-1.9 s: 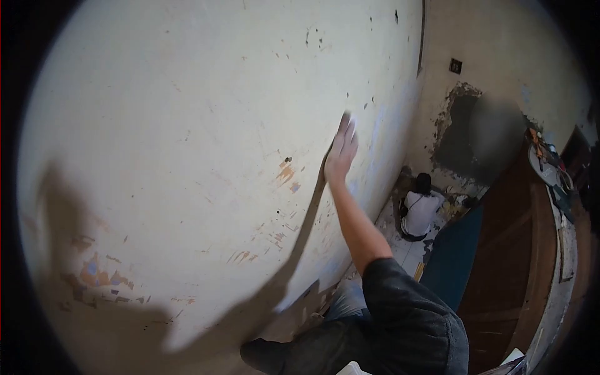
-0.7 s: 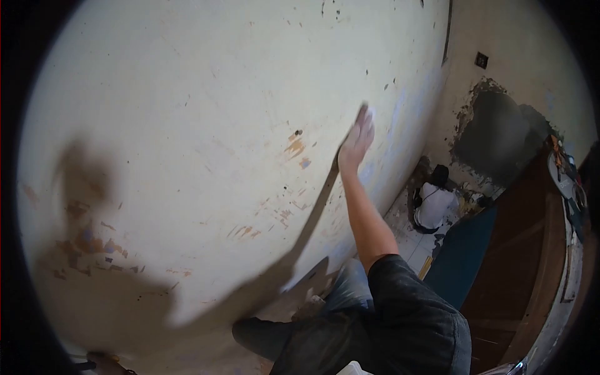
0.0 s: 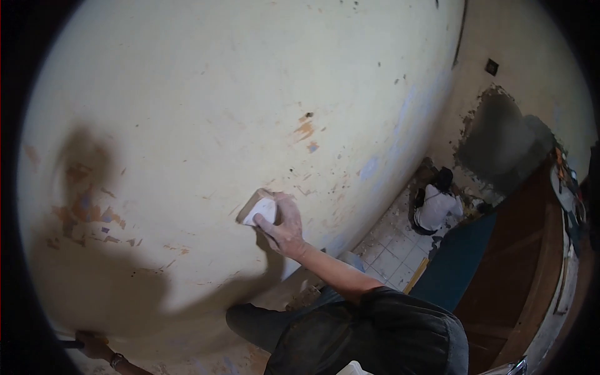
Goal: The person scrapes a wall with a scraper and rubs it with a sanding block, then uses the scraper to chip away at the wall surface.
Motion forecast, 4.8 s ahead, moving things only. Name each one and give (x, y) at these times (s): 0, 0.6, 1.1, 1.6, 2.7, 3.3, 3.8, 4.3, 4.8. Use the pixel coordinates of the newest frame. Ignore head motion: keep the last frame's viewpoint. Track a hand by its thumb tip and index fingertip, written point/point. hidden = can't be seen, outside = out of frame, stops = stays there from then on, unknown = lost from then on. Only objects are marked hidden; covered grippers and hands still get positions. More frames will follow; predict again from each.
white sanding block: (259, 209) (329, 155) (305, 248) (287, 257) (229, 300) (228, 305) (226, 308) (229, 295) (187, 246)
red, black and yellow scraper: hidden hidden (256, 275) (309, 244) (334, 208) (326, 206) stops
left hand: (77, 330)/(79, 333) (78, 340)/(79, 339) (260, 307)/(256, 298) (309, 277)/(301, 273) (238, 309)/(237, 304) (237, 313)/(236, 308) (235, 315)/(234, 311) (238, 305)/(238, 300) (198, 261)/(202, 251)
right hand: (269, 212)/(279, 189) (316, 174)/(332, 157) (312, 265)/(316, 240) (307, 282)/(303, 255) (335, 207)/(333, 194) (327, 210)/(327, 196) (321, 206)/(322, 192) (324, 214)/(324, 199) (322, 206)/(323, 194)

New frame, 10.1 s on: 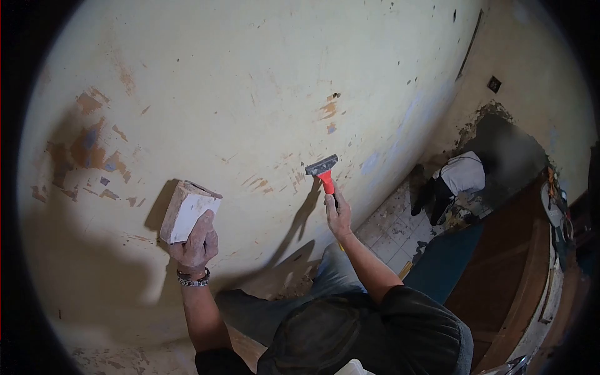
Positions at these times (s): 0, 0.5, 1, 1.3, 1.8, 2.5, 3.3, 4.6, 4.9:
red, black and yellow scraper: (331, 199) (330, 199) (332, 198) (327, 203) (328, 196) (347, 200) (326, 204) (333, 198) (326, 197)
right hand: (328, 196)/(332, 183) (327, 197)/(333, 182) (329, 196)/(336, 180) (323, 199)/(329, 186) (328, 195)/(330, 182) (352, 181)/(362, 166) (331, 185)/(343, 168) (338, 176)/(351, 158) (334, 173)/(349, 156)

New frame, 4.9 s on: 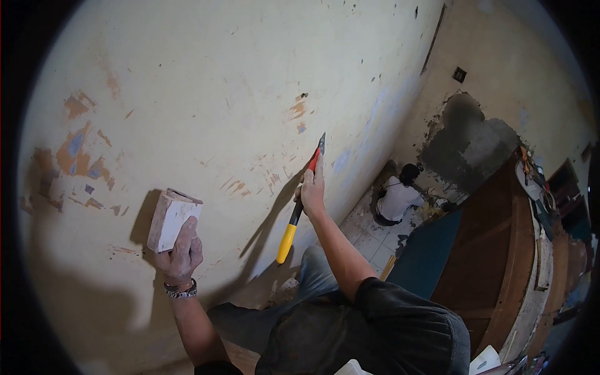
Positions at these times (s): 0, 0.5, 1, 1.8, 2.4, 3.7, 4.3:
red, black and yellow scraper: (302, 196) (315, 205) (310, 195) (325, 188) (317, 200) (316, 197) (318, 193)
right hand: (308, 172)/(321, 154) (316, 183)/(326, 164) (313, 173)/(324, 155) (332, 162)/(340, 152) (319, 177)/(326, 161) (319, 172)/(328, 158) (322, 167)/(332, 153)

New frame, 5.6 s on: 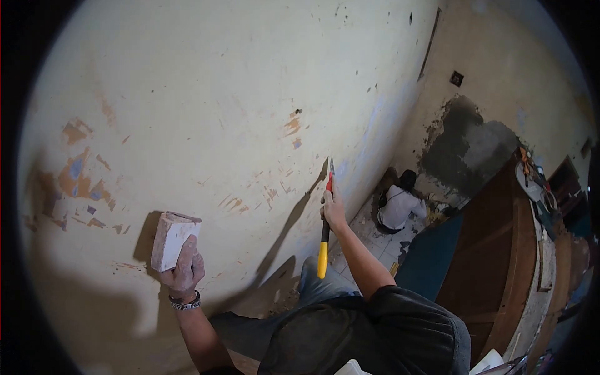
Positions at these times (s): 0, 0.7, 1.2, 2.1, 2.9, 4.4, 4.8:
white sanding block: (175, 241) (174, 243) (174, 243) (174, 242) (222, 329) stops
red, black and yellow scraper: (327, 215) (317, 212) (321, 206) (293, 227) (306, 230) stops
left hand: (188, 249)/(193, 238) (187, 247)/(189, 241) (186, 249)/(187, 239) (189, 252)/(188, 245) (226, 333)/(225, 328) stops
right hand: (327, 191)/(334, 175) (318, 189)/(327, 172) (324, 181)/(332, 166) (298, 205)/(312, 192) (305, 204)/(316, 189) stops

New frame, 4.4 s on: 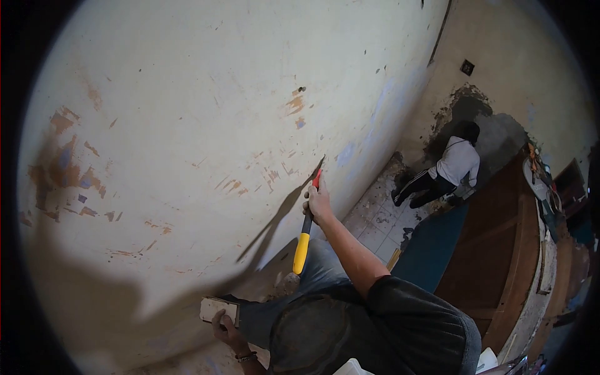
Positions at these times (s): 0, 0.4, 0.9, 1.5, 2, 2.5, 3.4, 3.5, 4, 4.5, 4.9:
white sanding block: (219, 311) (217, 312) (214, 318) (216, 310) (239, 297) (247, 273) (268, 252) (273, 251) (265, 256) (263, 262) (264, 262)
red, black and yellow scraper: (310, 211) (311, 214) (308, 212) (317, 235) (299, 234) (285, 232) (295, 224) (299, 223) (293, 226) (289, 231) (289, 231)
left hand: (224, 318)/(223, 312) (222, 317)/(220, 312) (220, 324)/(218, 318) (221, 317)/(220, 310) (242, 304)/(244, 300) (276, 286)/(261, 283) (291, 266)/(278, 267) (297, 268)/(282, 268) (288, 273)/(276, 273) (285, 279)/(274, 280) (284, 277)/(273, 278)
right hand: (311, 188)/(321, 173) (310, 191)/(320, 175) (311, 188)/(323, 172) (312, 213)/(316, 202) (298, 210)/(306, 198) (287, 206)/(301, 191) (296, 199)/(308, 183) (297, 200)/(310, 184) (292, 202)/(307, 184) (288, 206)/(304, 187) (289, 208)/(305, 190)

